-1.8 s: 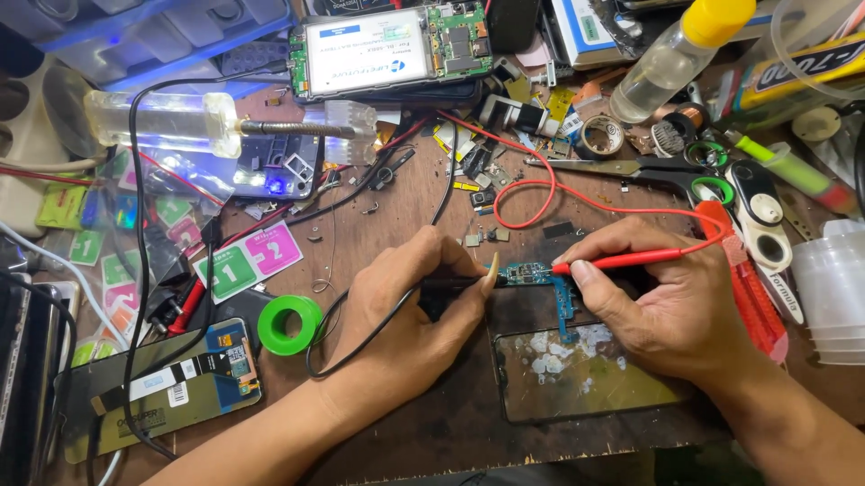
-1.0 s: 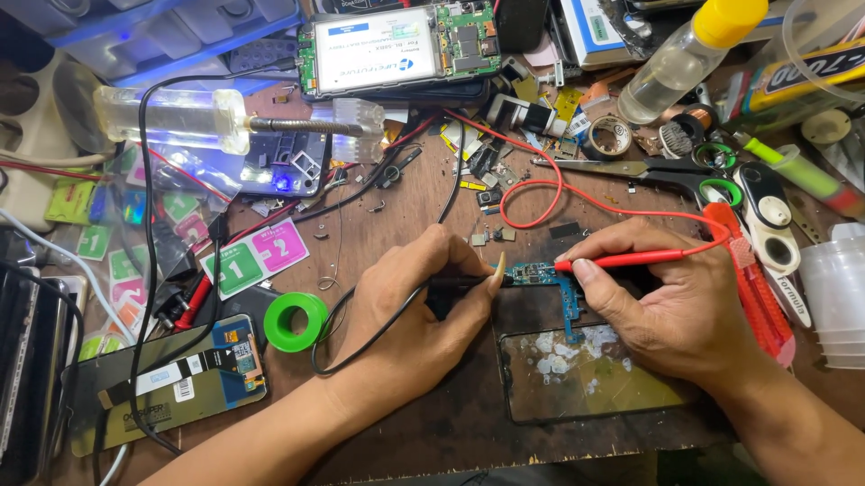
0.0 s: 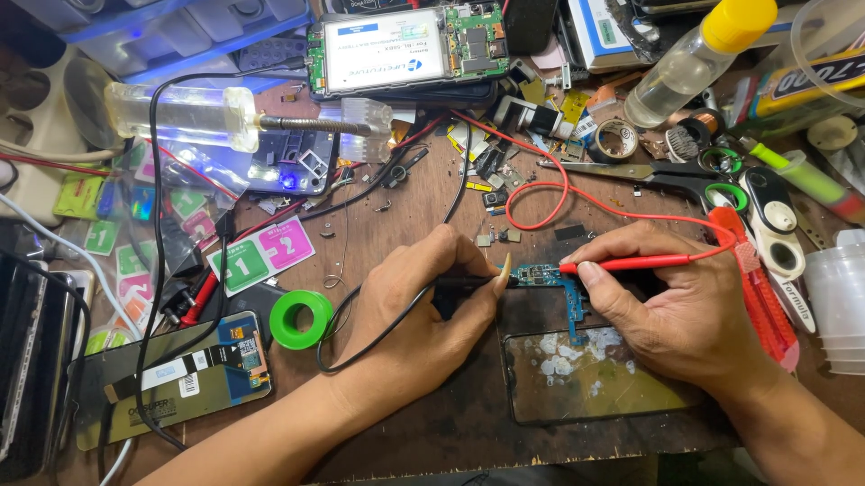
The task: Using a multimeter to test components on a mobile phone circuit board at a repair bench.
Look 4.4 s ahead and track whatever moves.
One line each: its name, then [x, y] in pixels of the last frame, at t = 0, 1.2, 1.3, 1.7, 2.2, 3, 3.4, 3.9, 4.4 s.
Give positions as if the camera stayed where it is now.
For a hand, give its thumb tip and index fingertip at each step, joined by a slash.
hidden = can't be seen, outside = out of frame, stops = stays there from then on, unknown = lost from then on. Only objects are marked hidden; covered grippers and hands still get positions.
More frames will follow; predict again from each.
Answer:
red multimeter probe: [624, 263] [625, 264] [624, 264] [625, 264] [631, 270] [610, 276] [614, 301] [675, 279] [639, 248]
black multimeter probe: [465, 281] [465, 281] [464, 281] [465, 280] [458, 279] [427, 248] [403, 226] [388, 215] [380, 216]
blue phone circuit board: [526, 275] [526, 275] [526, 275] [526, 275] [526, 275] [526, 275] [500, 276] [534, 289] [534, 307]
left hand: [499, 280]/[481, 285] [500, 281]/[481, 286] [499, 280]/[481, 286] [499, 280]/[481, 286] [490, 273]/[470, 284] [460, 240]/[432, 254] [434, 214]/[407, 229] [422, 201]/[395, 214] [407, 201]/[381, 214]
right hand: [584, 265]/[573, 266] [584, 265]/[572, 266] [583, 265]/[572, 266] [582, 266]/[571, 267] [588, 268]/[576, 267] [559, 358]/[558, 257] [568, 358]/[560, 288] [636, 265]/[616, 271] [593, 231]/[591, 227]

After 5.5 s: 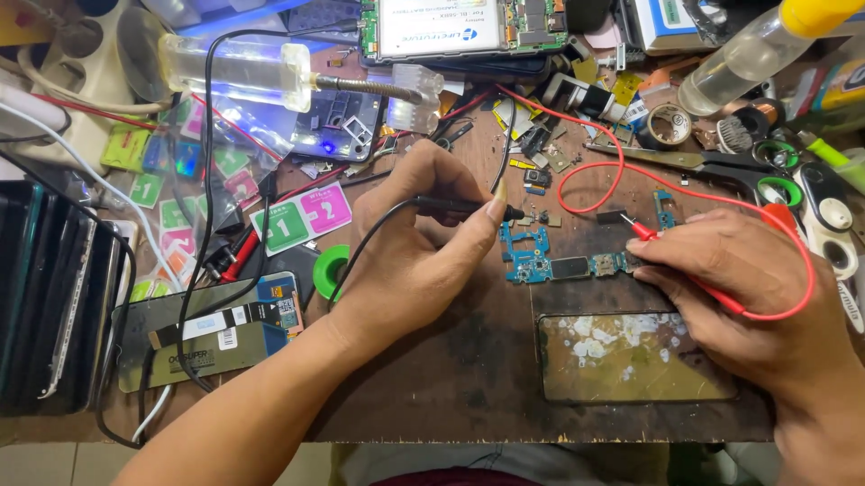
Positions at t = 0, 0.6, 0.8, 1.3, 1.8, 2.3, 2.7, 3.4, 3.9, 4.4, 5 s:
red multimeter probe: [687, 273] [696, 286] [669, 284] [659, 270] [657, 261] [650, 269] [657, 265] [654, 271] [649, 272] stops
black multimeter probe: [466, 208] [495, 245] [491, 240] [497, 241] [493, 239] [488, 235] [489, 231] [502, 241] stops
left hand: [498, 195]/[473, 210] [529, 249]/[504, 253] [528, 246]/[505, 249] [537, 241]/[510, 248] [529, 240]/[506, 246] [519, 237]/[501, 243] [520, 230]/[497, 241] [542, 242]/[519, 249] stops
right hand: [636, 272]/[635, 251] [661, 289]/[645, 247] [634, 282]/[612, 260] [615, 262]/[607, 258] [612, 255]/[607, 259] [605, 263]/[600, 261] [612, 255]/[608, 260] [608, 261]/[603, 265] [602, 263]/[598, 266] stops

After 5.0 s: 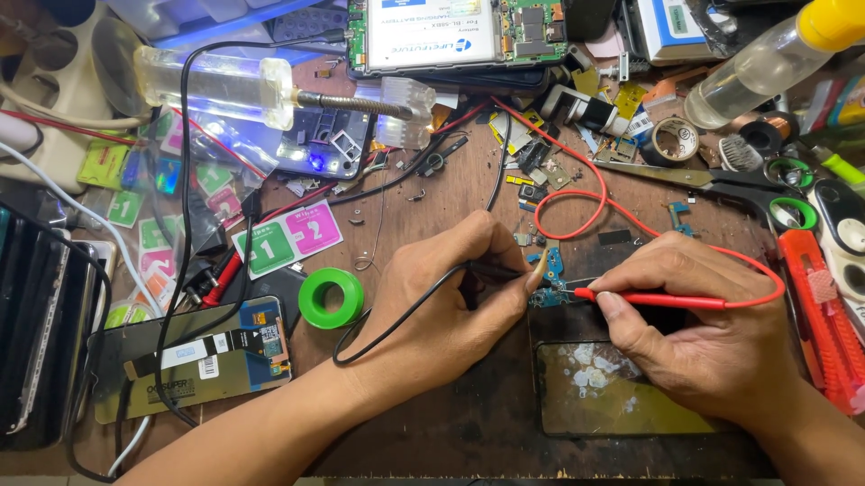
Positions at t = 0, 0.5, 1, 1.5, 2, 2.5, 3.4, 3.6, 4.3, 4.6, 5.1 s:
red multimeter probe: [649, 298] [649, 299] [652, 299] [651, 298] [649, 297] [647, 298] [646, 295] [647, 295] [641, 317] [636, 315] [650, 309]
black multimeter probe: [499, 271] [499, 272] [496, 268] [496, 270] [496, 269] [496, 269] [496, 270] [496, 271] [475, 260] stops
left hand: [537, 273]/[514, 277] [537, 273]/[513, 279] [539, 270]/[513, 278] [540, 271]/[513, 277] [537, 272]/[513, 276] [534, 273]/[513, 278] [534, 271]/[511, 278] [534, 271]/[511, 278] [497, 274]/[495, 271] [499, 276]/[494, 272] [499, 282]/[496, 276]
right hand: [603, 293]/[595, 289] [603, 291]/[595, 292] [606, 291]/[598, 292] [604, 291]/[598, 287] [603, 292]/[595, 289] [602, 292]/[593, 288] [600, 292]/[594, 286] [600, 292]/[595, 284] [593, 314]/[581, 295] [588, 311]/[579, 294] [603, 297]/[598, 298]

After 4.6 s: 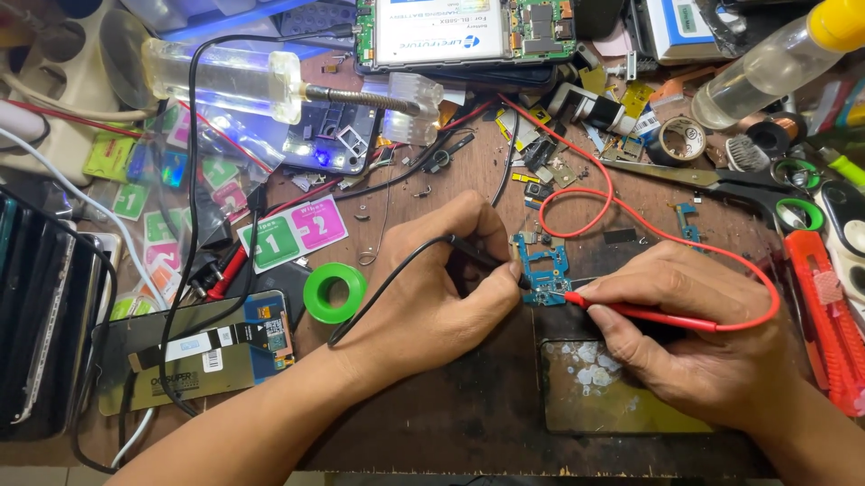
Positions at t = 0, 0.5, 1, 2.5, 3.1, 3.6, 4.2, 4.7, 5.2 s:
red multimeter probe: [642, 313] [656, 307] [655, 307] stops
left hand: [505, 272]/[500, 268] [505, 278]/[502, 272] [503, 278]/[497, 276] [537, 256]/[505, 258] stops
right hand: [594, 309]/[584, 291] [609, 295]/[603, 295] stops

